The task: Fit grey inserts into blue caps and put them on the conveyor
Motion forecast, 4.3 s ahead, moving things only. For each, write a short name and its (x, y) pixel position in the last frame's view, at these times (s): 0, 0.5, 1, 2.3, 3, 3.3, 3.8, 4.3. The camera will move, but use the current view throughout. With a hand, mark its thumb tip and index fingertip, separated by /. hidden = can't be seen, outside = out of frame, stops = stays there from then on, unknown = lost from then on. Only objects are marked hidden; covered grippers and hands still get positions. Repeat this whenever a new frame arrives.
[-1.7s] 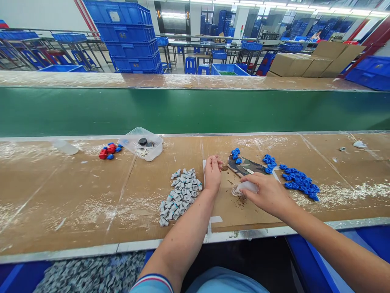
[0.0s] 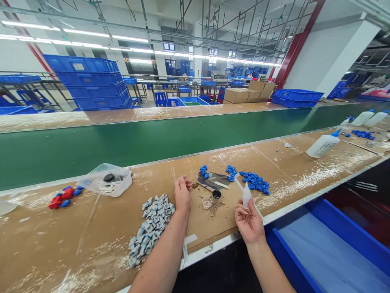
translucent squeeze bottle: (246, 196) (239, 202) (231, 205) (214, 195) stops
right hand: (247, 197)/(246, 199) (241, 203)/(243, 202) (227, 204)/(230, 204) (211, 196)/(213, 197) (210, 196)/(206, 194) stops

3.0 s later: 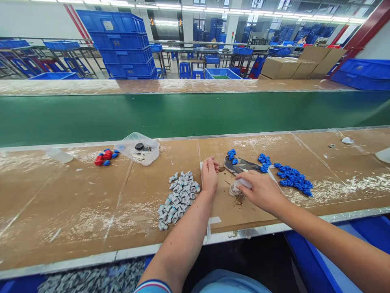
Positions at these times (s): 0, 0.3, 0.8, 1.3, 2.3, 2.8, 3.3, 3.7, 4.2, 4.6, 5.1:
left hand: (210, 157)/(215, 159) (210, 157)/(215, 159) (210, 157)/(215, 159) (210, 157)/(215, 159) (210, 156)/(215, 159) (210, 158)/(215, 159) (225, 192)/(227, 178) (236, 197)/(232, 180) stops

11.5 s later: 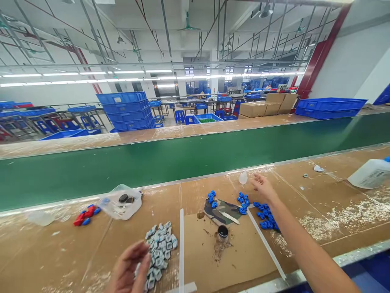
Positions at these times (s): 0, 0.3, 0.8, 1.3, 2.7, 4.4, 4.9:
left hand: (155, 258)/(150, 246) (226, 290)/(224, 279) outside outside (258, 264)/(261, 283) (218, 268)/(219, 276) (218, 271)/(220, 278)
right hand: (250, 175)/(250, 173) (286, 242)/(249, 223) outside/(236, 286) outside outside/(278, 264) (272, 258)/(284, 271) (268, 236)/(263, 230)

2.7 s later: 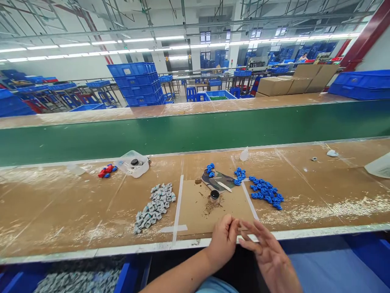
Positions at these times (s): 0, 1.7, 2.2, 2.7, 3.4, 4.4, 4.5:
blue plastic cap: hidden hidden hidden hidden (216, 199) (208, 193) (208, 192)
left hand: (236, 220)/(237, 233) (204, 219)/(205, 225) (204, 221)/(206, 226) (169, 204)/(177, 201) (190, 202)/(194, 203) (198, 206)/(202, 203) (198, 206)/(201, 203)
right hand: (273, 253)/(254, 221) (252, 219)/(261, 230) (256, 205)/(252, 200) unknown

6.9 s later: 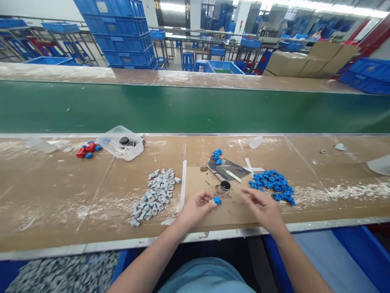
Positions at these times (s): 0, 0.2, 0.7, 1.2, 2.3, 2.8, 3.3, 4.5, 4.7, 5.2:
blue plastic cap: (218, 200) (202, 165) (200, 156) (200, 156) (200, 156) (200, 156) (200, 156) (205, 138) (203, 125) (205, 124)
grey plastic insert: (213, 201) (199, 166) (203, 154) stops
blue plastic cap: hidden hidden hidden (253, 195) (229, 185) (222, 199) (219, 208) (204, 137) (202, 124) (207, 122)
grey plastic insert: hidden hidden hidden (181, 179) (212, 202) (216, 203) (215, 208) (208, 136) (205, 123) (211, 122)
left hand: (218, 201)/(214, 198) (201, 169)/(201, 168) (172, 170)/(177, 168) (183, 182)/(188, 179) (214, 205)/(217, 198) (221, 207)/(217, 197) (223, 212)/(219, 198) (203, 141)/(205, 140) (202, 128)/(202, 127) (186, 146)/(187, 140)
right hand: (245, 196)/(241, 191) (263, 185)/(261, 184) (256, 188)/(254, 184) (254, 188)/(250, 190) (235, 187)/(230, 182) (227, 202)/(223, 194) (224, 208)/(218, 206) (261, 187)/(260, 182) (258, 184)/(257, 182) (264, 185)/(263, 185)

